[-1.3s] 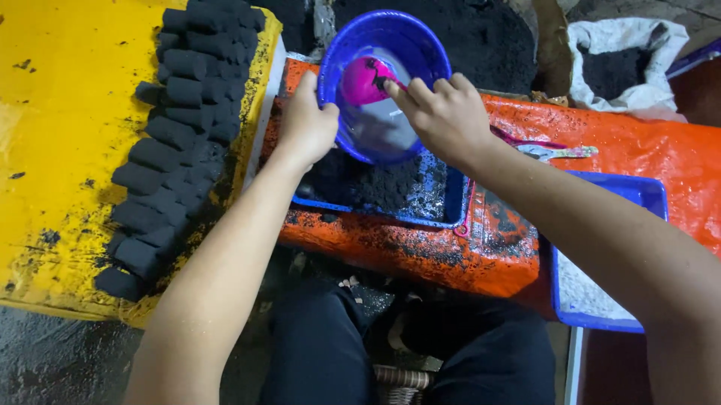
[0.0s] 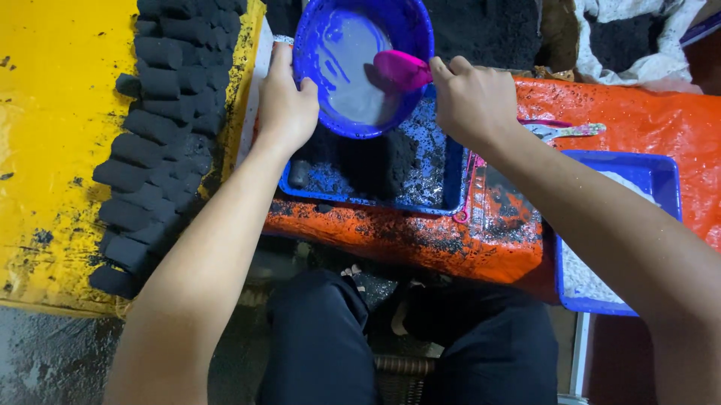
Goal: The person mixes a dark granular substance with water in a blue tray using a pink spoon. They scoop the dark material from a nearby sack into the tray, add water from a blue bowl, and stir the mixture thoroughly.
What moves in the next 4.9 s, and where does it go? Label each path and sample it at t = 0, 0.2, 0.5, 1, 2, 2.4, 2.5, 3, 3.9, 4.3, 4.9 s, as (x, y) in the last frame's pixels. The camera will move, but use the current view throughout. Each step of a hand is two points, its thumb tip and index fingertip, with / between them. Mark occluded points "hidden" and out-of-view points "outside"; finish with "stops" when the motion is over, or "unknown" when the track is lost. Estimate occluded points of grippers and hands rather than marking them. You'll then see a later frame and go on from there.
round blue plastic bowl: (363, 62) (367, 56) (366, 53) (372, 55) (379, 52) (384, 55) (389, 55) (402, 56) (387, 61) (393, 62) (395, 62)
pink plastic spoon: (408, 71) (411, 61) (409, 56) (415, 54) (420, 49) (426, 50) (431, 50) (446, 51) (430, 55) (434, 57) (443, 54)
left hand: (300, 81)/(298, 73) (300, 73)/(294, 67) (300, 70)/(289, 65) (306, 68)/(296, 64) (311, 63)/(303, 60) (314, 62)/(306, 61) (317, 63)/(308, 64) (324, 63)/(316, 63) (314, 68)/(305, 70) (319, 67)/(314, 66) (322, 75)/(315, 69)
right hand: (444, 81)/(436, 62) (452, 76)/(438, 44) (456, 72)/(438, 40) (459, 73)/(443, 37) (466, 68)/(449, 30) (469, 66)/(457, 31) (476, 68)/(463, 30) (498, 74)/(481, 29) (478, 74)/(461, 35) (482, 73)/(465, 35) (486, 69)/(479, 38)

